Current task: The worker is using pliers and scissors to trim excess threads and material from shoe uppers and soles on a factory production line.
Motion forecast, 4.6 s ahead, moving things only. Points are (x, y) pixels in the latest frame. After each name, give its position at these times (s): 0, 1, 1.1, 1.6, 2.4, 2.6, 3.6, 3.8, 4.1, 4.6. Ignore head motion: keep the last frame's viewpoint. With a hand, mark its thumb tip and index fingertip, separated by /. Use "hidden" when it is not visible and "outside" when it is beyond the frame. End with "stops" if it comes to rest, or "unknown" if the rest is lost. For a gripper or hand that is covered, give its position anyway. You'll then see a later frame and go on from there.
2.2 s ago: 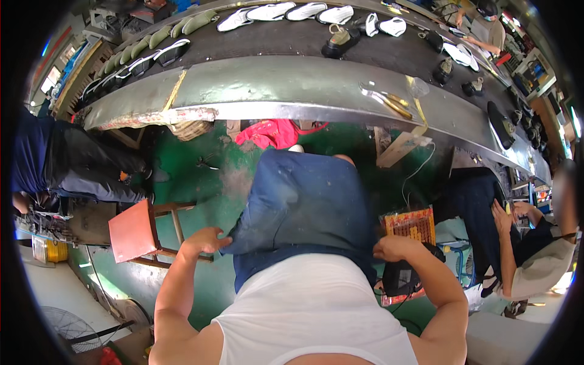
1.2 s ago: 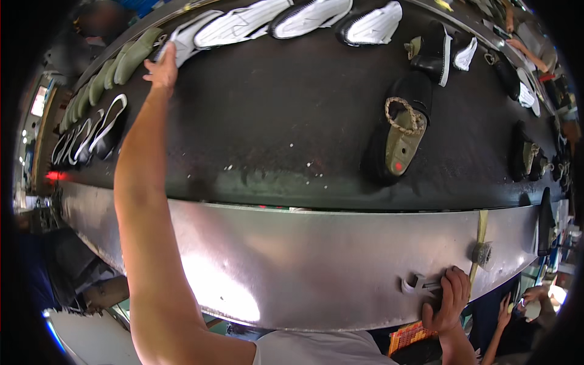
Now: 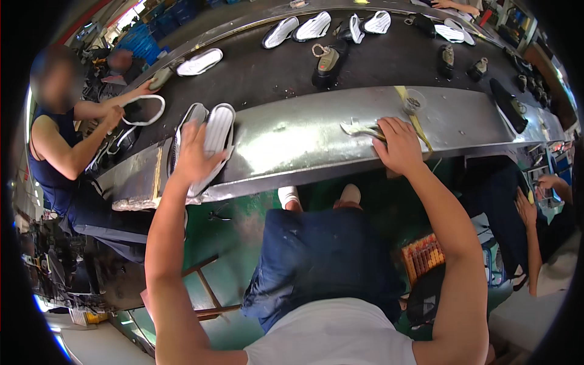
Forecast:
metal lasting pliers: (367, 131) (382, 201) (375, 216) (337, 252) (329, 235) (330, 232) (351, 226) (357, 242) (340, 263) (339, 265)
black shoe with white insole: (216, 141) (306, 263) (310, 258) (314, 255) (311, 247) (316, 245) (327, 242) (328, 241) stops
black shoe with white insole: (188, 134) (186, 147) stops
left hand: (220, 153)/(200, 126) (302, 236)/(290, 204) (311, 239)/(302, 210) (309, 234)/(306, 212) (303, 234)/(308, 206) (310, 216)/(311, 204) (315, 261)/(322, 232) (326, 267)/(315, 237) (332, 271)/(312, 239) (332, 275)/(311, 243)
right hand: (377, 142)/(382, 123) (381, 219)/(381, 212) (377, 236)/(374, 234) (343, 264)/(337, 264) (345, 251)/(349, 243) (345, 248)/(349, 243) (350, 249)/(352, 239) (366, 260)/(368, 251) (363, 260)/(353, 246) (363, 266)/(354, 253)

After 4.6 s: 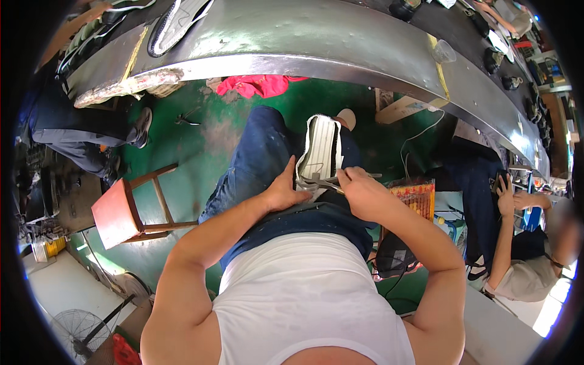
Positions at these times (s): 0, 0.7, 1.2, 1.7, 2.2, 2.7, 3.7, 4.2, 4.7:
metal lasting pliers: (325, 184) (327, 185) (337, 161) (331, 131) (329, 170) (370, 171) (328, 164) (329, 176) (331, 163)
black shoe with white insole: (319, 155) (319, 149) (325, 152) (324, 151) (323, 155) (323, 122) (313, 159) stops
left hand: (309, 196)/(292, 155) (293, 153)/(294, 149) (314, 166)/(314, 141) (321, 172)/(324, 143) (311, 188)/(296, 151) (344, 118)/(327, 75) (293, 154)/(296, 146) (305, 153)/(300, 132) (312, 157)/(302, 130)
right hand: (348, 193)/(341, 176) (344, 202)/(343, 191) (349, 176)/(356, 172) (339, 143)/(347, 146) (338, 186)/(343, 188) (359, 187)/(357, 179) (348, 186)/(353, 177) (335, 191)/(337, 184) (329, 176)/(331, 184)

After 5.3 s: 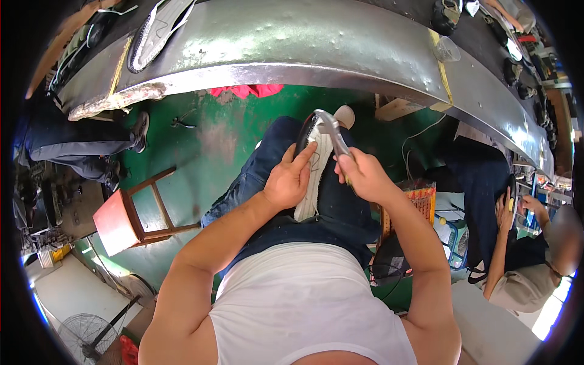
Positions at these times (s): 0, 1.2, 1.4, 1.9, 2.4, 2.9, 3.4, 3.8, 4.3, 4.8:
metal lasting pliers: (337, 144) (328, 205) (329, 204) (347, 180) (344, 176) (342, 175) (345, 171) (316, 177) (320, 168) (322, 139)
black shoe with white insole: (312, 165) (311, 166) (311, 166) (306, 164) outside outside stops
black shoe with white insole: (160, 32) (160, 32) (160, 32) (160, 32) (160, 32) (155, 30) (226, 118) (283, 173) (287, 172) (295, 176)
left hand: (307, 166)/(315, 143) (309, 175)/(294, 142) (301, 195)/(283, 158) (309, 161)/(297, 140) outside (175, 5)/outside (204, 93)/(217, 60) (283, 150)/(282, 123) (284, 145)/(286, 118) (301, 159)/(303, 124)
right hand: (340, 157)/(341, 166) (340, 218)/(348, 210) (341, 210)/(349, 216) (348, 191)/(345, 199) (352, 184)/(345, 195) (349, 181)/(341, 192) (345, 180)/(342, 187) (321, 204)/(317, 192) (321, 192)/(316, 188) (324, 168)/(314, 168)

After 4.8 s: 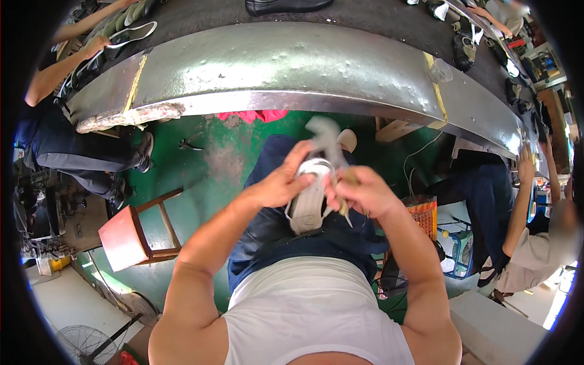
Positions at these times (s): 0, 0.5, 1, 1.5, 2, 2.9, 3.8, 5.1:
metal lasting pliers: (334, 160) (335, 185) (324, 183) (327, 174) (349, 170) (324, 205) (329, 161) (366, 191)
black shoe with white insole: (308, 194) (306, 191) (302, 192) (300, 189) (320, 188) (321, 180) (322, 183) (323, 174)
left hand: (313, 179)/(314, 146) (303, 167)/(304, 142) (298, 166)/(302, 146) (295, 164)/(297, 146) (299, 207)/(304, 171) (293, 175)/(300, 172) (317, 195)/(323, 168) (343, 140)/(327, 121)
right hand: (336, 186)/(327, 186) (337, 203)/(333, 202) (334, 203)/(337, 193) (325, 190)/(334, 188) (341, 196)/(356, 183) (339, 221)/(341, 210) (337, 175)/(347, 175) (360, 205)/(359, 204)

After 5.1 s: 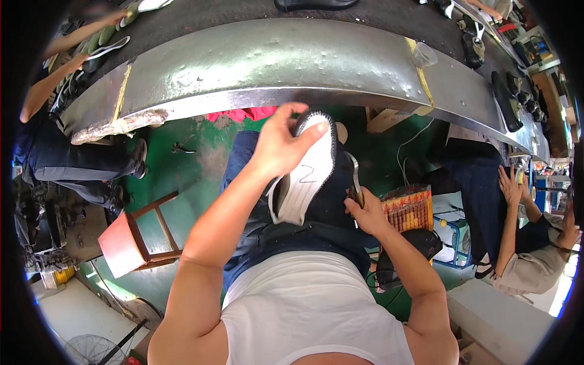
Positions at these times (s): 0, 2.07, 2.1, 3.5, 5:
metal lasting pliers: (355, 182) (339, 170) (334, 165) (362, 145) (379, 53)
black shoe with white insole: (304, 168) (308, 185) (308, 185) (292, 163) outside
left hand: (323, 131)/(307, 113) (302, 190)/(307, 164) (303, 191)/(308, 164) (303, 193)/(280, 161) (287, 10)/(260, 7)
right hand: (349, 197)/(349, 196) (335, 186)/(337, 197) (336, 180)/(340, 192) (367, 163)/(366, 164) (378, 68)/(390, 61)

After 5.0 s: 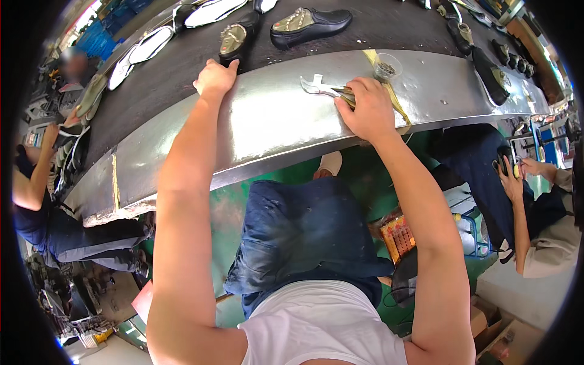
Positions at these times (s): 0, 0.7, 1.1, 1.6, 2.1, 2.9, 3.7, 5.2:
metal lasting pliers: (330, 90) (328, 88) (327, 92) (309, 84) (280, 68) (280, 68) (318, 151) (331, 191)
black shoe with white insole: (238, 40) (252, 39) stops
black shoe with white insole: (151, 44) (151, 44) (151, 44) (151, 44) (151, 44) (164, 49) (280, 243) (297, 247)
left hand: (236, 61)/(211, 65) (250, 133)/(234, 115) (259, 161)/(241, 139) (224, 155)/(224, 153) (122, 68)/(125, 72) (149, 50)/(157, 52) (275, 270)/(260, 230) (304, 211)/(307, 208)
right hand: (340, 99)/(350, 86) (337, 92)/(347, 79) (344, 96)/(353, 83) (354, 108)/(360, 88) (364, 127)/(374, 103) (348, 120)/(354, 97) (335, 151)/(351, 146) (313, 212)/(323, 202)

